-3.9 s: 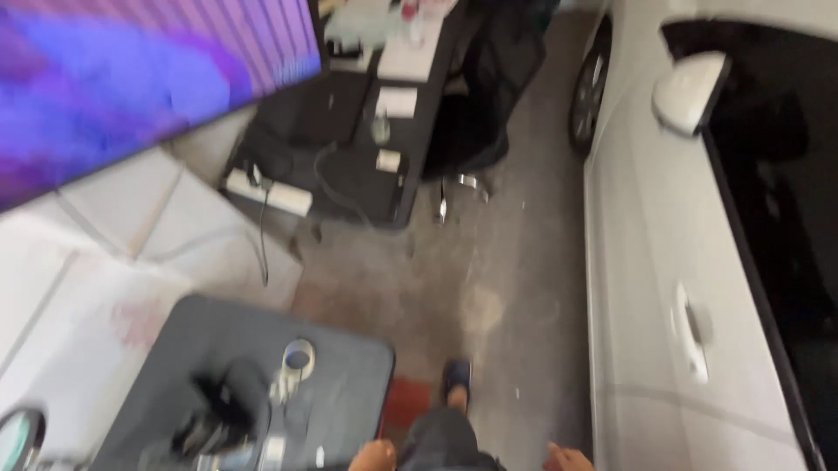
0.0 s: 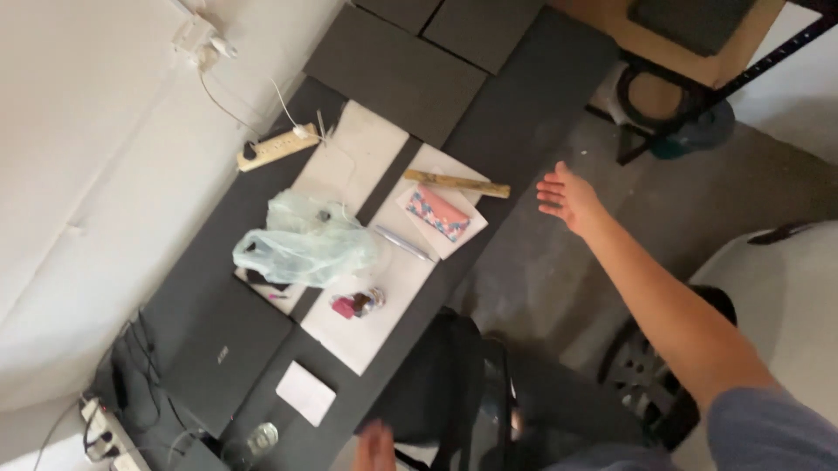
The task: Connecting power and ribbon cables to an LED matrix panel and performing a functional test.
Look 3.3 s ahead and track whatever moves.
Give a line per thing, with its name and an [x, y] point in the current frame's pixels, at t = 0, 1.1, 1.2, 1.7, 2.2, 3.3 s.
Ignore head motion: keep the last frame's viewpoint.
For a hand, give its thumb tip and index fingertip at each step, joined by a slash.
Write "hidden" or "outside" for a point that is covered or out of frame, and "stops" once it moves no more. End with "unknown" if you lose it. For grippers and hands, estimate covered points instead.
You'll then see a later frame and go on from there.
left hand: [396, 418]/[384, 403] [478, 117]/[458, 91] [478, 118]/[460, 92] [451, 117]/[430, 123] [456, 113]/[432, 132] [448, 81]/[438, 115]
right hand: [558, 159]/[546, 174] [498, 71]/[491, 95] [499, 73]/[496, 90] [486, 63]/[495, 54] [485, 67]/[496, 47] [489, 66]/[502, 48]

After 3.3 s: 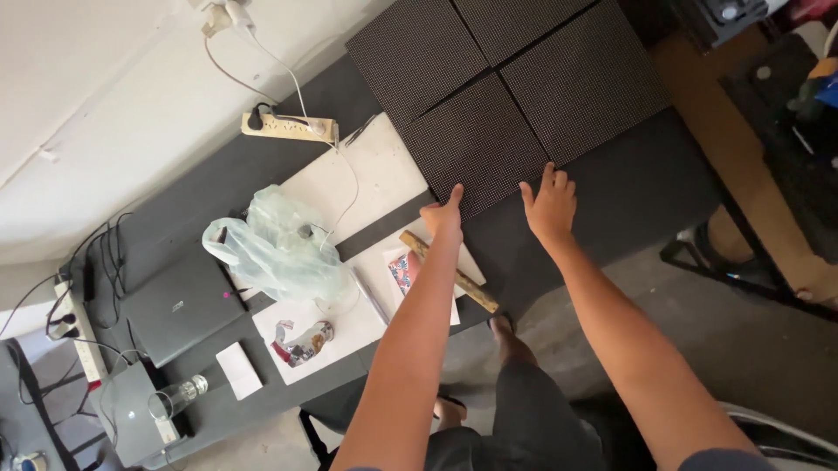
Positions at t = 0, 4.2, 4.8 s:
black LED matrix panel: [474, 144] outside outside
right hand: [522, 186]/[552, 167] outside outside

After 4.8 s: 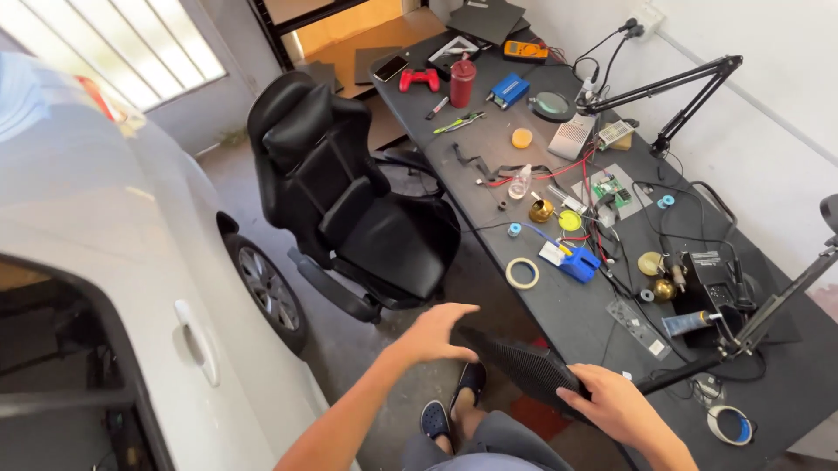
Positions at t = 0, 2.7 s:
black LED matrix panel: [521, 369] [535, 325]
black gaming chair: [351, 209] [346, 230]
left hand: [474, 359]/[474, 309] [289, 118]/[270, 136]
right hand: [562, 390]/[572, 396] [553, 352]/[561, 342]

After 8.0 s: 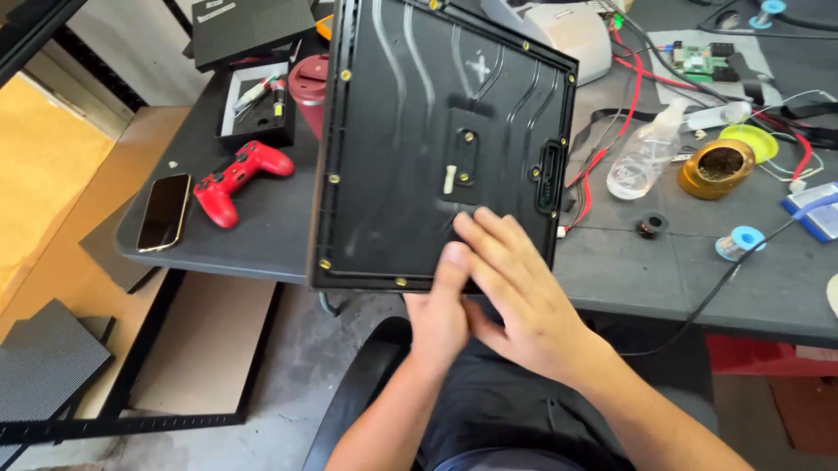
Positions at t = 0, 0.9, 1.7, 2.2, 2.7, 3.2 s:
black LED matrix panel: [445, 147] [445, 170] [306, 140] [333, 129] [335, 130] [391, 157]
black ribbon cable: [587, 131] [587, 131] [587, 131] [522, 177] [510, 159] [522, 157]
left hand: [457, 251]/[444, 221] [431, 285]/[414, 246] [367, 211]/[329, 200] [371, 190]/[345, 179] [370, 191]/[344, 176] [406, 214]/[385, 194]
right hand: [468, 294]/[460, 254] [499, 229]/[531, 202] [504, 250]/[507, 235] [437, 218]/[437, 202] [442, 166]/[441, 169] [448, 167]/[446, 175]

